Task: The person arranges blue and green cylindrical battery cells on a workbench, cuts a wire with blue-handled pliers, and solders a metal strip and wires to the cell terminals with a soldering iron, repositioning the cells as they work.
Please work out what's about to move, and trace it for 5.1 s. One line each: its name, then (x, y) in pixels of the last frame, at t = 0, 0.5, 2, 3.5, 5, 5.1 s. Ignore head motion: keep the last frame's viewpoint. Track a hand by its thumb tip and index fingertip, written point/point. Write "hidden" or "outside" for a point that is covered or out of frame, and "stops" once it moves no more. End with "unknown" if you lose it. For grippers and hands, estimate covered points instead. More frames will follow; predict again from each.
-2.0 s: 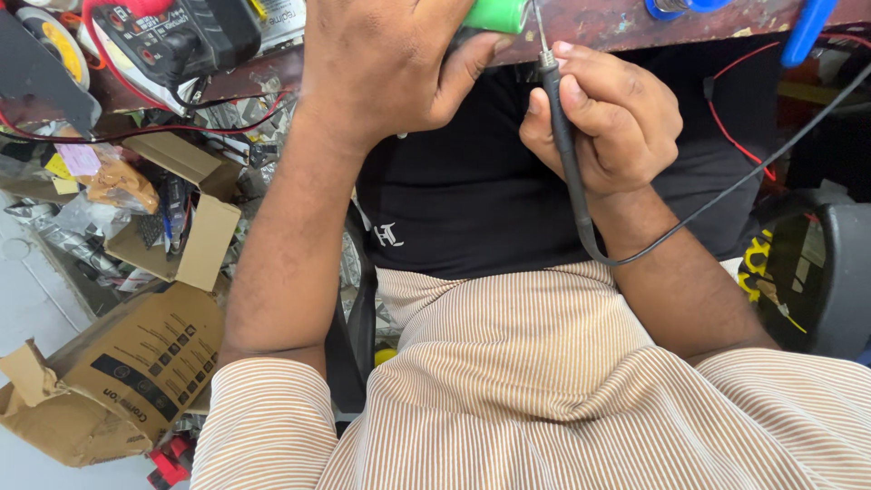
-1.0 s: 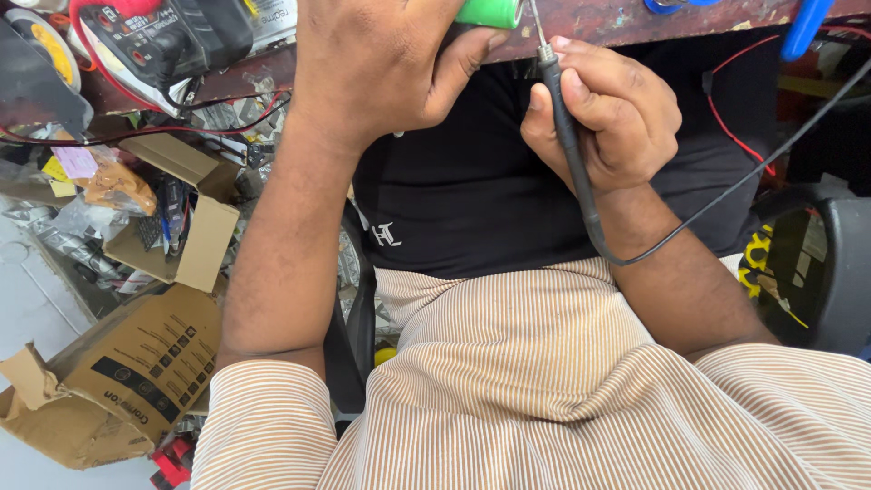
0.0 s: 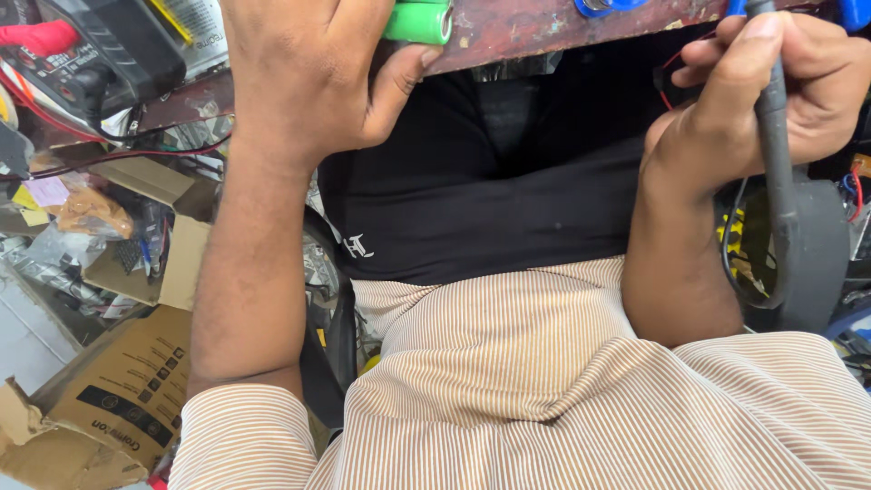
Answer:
black soldering iron: (772, 109) (766, 110) (611, 148) outside outside outside
pair of green battery cells: (411, 19) (414, 21) outside outside outside outside
left hand: (403, 61)/outside (402, 60)/(384, 1) (429, 11)/outside outside outside outside
right hand: (776, 26)/(776, 42) (767, 20)/(765, 41) (566, 90)/(610, 84) outside outside outside

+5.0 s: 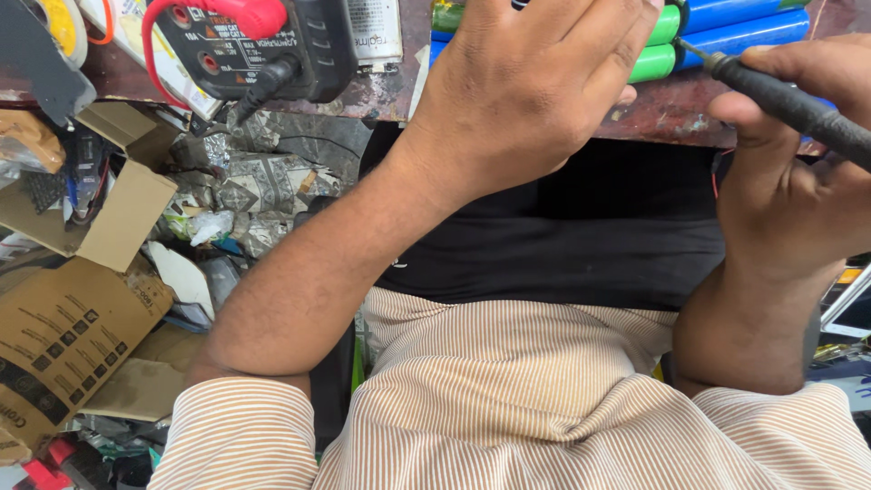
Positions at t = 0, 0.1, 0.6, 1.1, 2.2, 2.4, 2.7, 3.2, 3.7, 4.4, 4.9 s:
black soldering iron: (789, 105) (786, 104) (779, 123) (780, 139) (798, 151) (801, 151) (806, 150) (806, 165) stops
pair of green battery cells: (642, 48) (641, 48) (642, 47) (648, 42) (650, 38) (653, 36) stops
left hand: (593, 67)/(626, 7) (593, 69)/(623, 7) (603, 80)/(626, 7) (609, 89)/outside (621, 53)/outside (619, 47)/outside (610, 47)/outside (614, 45)/outside (612, 44)/outside (612, 48)/outside (606, 50)/outside
right hand: (750, 126)/(766, 95) (746, 126)/(760, 95) (736, 123)/(751, 92) (729, 109)/(748, 77) (733, 75)/(757, 38) (735, 72)/(759, 34) (735, 73)/(759, 34) (732, 75)/(756, 36) (724, 77)/(751, 38) (716, 80)/(741, 42) (711, 82)/(735, 43)

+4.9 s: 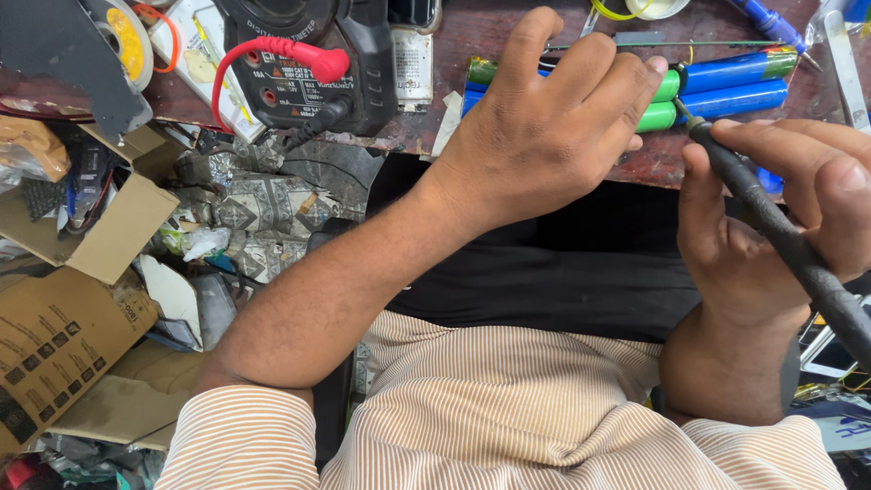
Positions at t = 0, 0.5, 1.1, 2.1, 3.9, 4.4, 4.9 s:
pair of green battery cells: (649, 102) (650, 102) (651, 104) (655, 112) (688, 111) (696, 127) (705, 159)
left hand: (607, 111)/(635, 59) (609, 110)/(635, 59) (609, 114)/(634, 64) (630, 144)/(657, 75) (674, 146)/(711, 67) (683, 163)/(720, 86) (701, 187)/(736, 120)
right hand: (693, 144)/(712, 116) (690, 145)/(707, 121) (683, 148)/(701, 124) (778, 185)/(810, 164) unknown

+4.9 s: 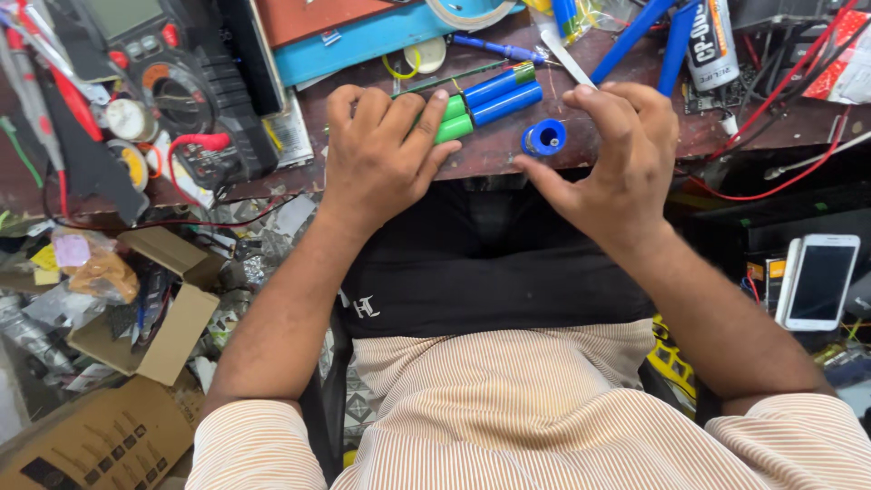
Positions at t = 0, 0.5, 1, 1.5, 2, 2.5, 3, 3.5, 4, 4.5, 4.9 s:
pair of green battery cells: (444, 122) (445, 122) (439, 112) (435, 102) (415, 96) (416, 103) (416, 104) (421, 114) (424, 113) stops
blue solder wire spool: (543, 139) (600, 97) stops
left hand: (458, 143)/(443, 93) (454, 146)/(442, 93) (446, 138)/(430, 87) (440, 128)/(430, 79) (403, 101)/(409, 47) (409, 124)/(412, 68) (406, 116)/(419, 55) (425, 146)/(415, 90) (430, 139)/(421, 91) (432, 131)/(422, 85) (434, 129)/(423, 87)
right hand: (525, 153)/(582, 95) (591, 118)/(616, 75) (487, 182)/(487, 177) (475, 166)/(471, 156) (438, 139)/(431, 108) (464, 135)/(456, 105) (488, 150)/(514, 102) (517, 145)/(533, 92) (519, 122)/(525, 86) stops

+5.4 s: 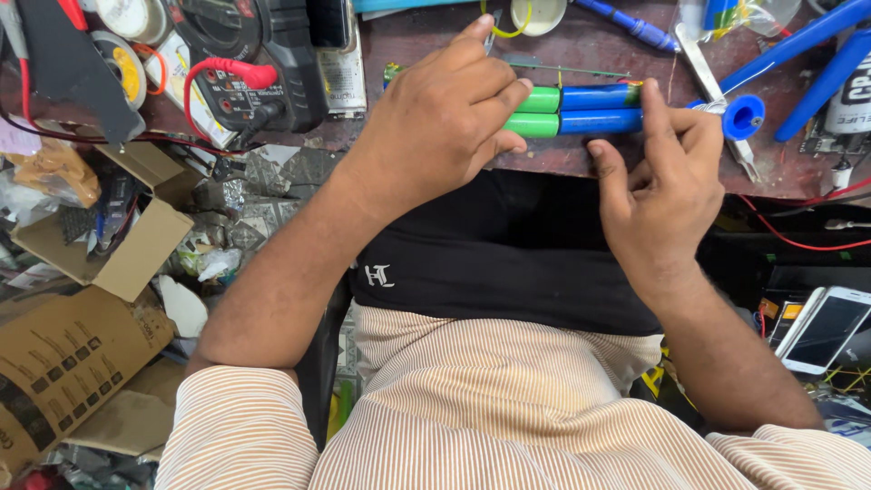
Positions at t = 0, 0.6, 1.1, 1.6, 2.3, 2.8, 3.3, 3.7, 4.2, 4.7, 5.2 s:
pair of green battery cells: (527, 112) (528, 106) (533, 108) (528, 123) (505, 191) (509, 177) (508, 127) (512, 116) (507, 109) stops
pair of blue battery cells: (602, 109) (603, 107) (606, 107) (604, 121) (602, 141) (604, 150) (599, 120) (591, 107) (583, 119) stops
pair of blue battery cells: (396, 79) (396, 79) (396, 79) (396, 79) (396, 79) (438, 119) (438, 106) (429, 112) (409, 121) (404, 125) (400, 129)
blue-handled cutting pliers: (817, 52) (817, 52) (817, 52) (817, 52) (817, 52) (817, 52) (817, 52) (817, 52) (817, 52) (794, 55) (866, 54)
left hand: (525, 155)/(525, 90) (533, 142)/(528, 94) (535, 134)/(538, 88) (527, 156)/(534, 99) (405, 182)/(411, 159) (447, 166)/(453, 119) (428, 136)/(434, 95) (423, 129)/(423, 83) (436, 155)/(421, 104) (430, 160)/(412, 112) (426, 163)/(406, 120)
right hand: (600, 145)/(643, 93) (605, 134)/(628, 95) (607, 136)/(616, 107) (609, 147)/(630, 120) (607, 177)/(638, 154) (527, 189)/(527, 172) (533, 146)/(530, 129) (529, 130)/(530, 116) (787, 127)/(796, 131) (787, 112)/(842, 83) outside

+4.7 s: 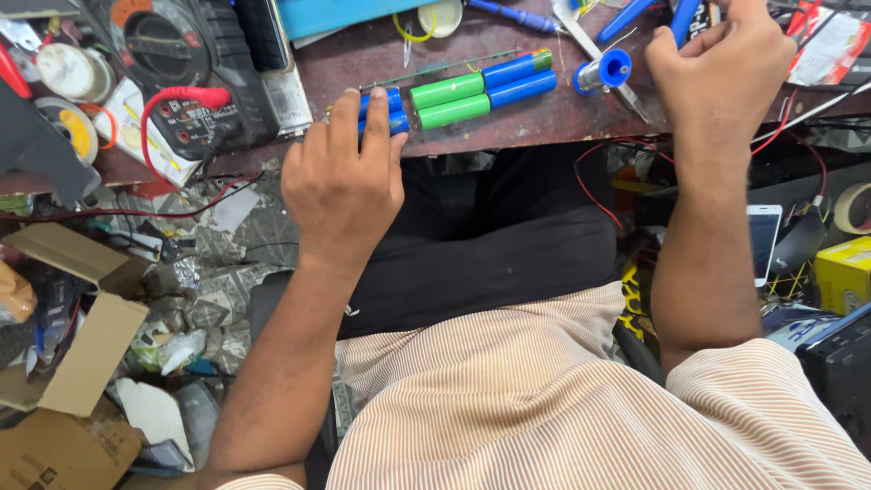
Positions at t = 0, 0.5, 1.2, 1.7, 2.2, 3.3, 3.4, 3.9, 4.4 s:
blue-handled cutting pliers: (663, 14) (713, 4) (526, 214) (548, 203) (556, 165) (479, 90) (476, 92) (478, 93) (491, 85)
left hand: (401, 136)/(378, 91) (398, 139)/(375, 99) (476, 202)/(479, 180) (513, 227)/(504, 233) (446, 198)/(452, 164) (353, 122)/(343, 104) stops
right hand: (671, 41)/(701, 9) outside (553, 199)/(514, 189) (600, 171)/(544, 137) (619, 147)/(568, 100) (537, 111)/(444, 8) (531, 108)/(439, 11) (519, 109)/(427, 51) (527, 62)/(452, 58)

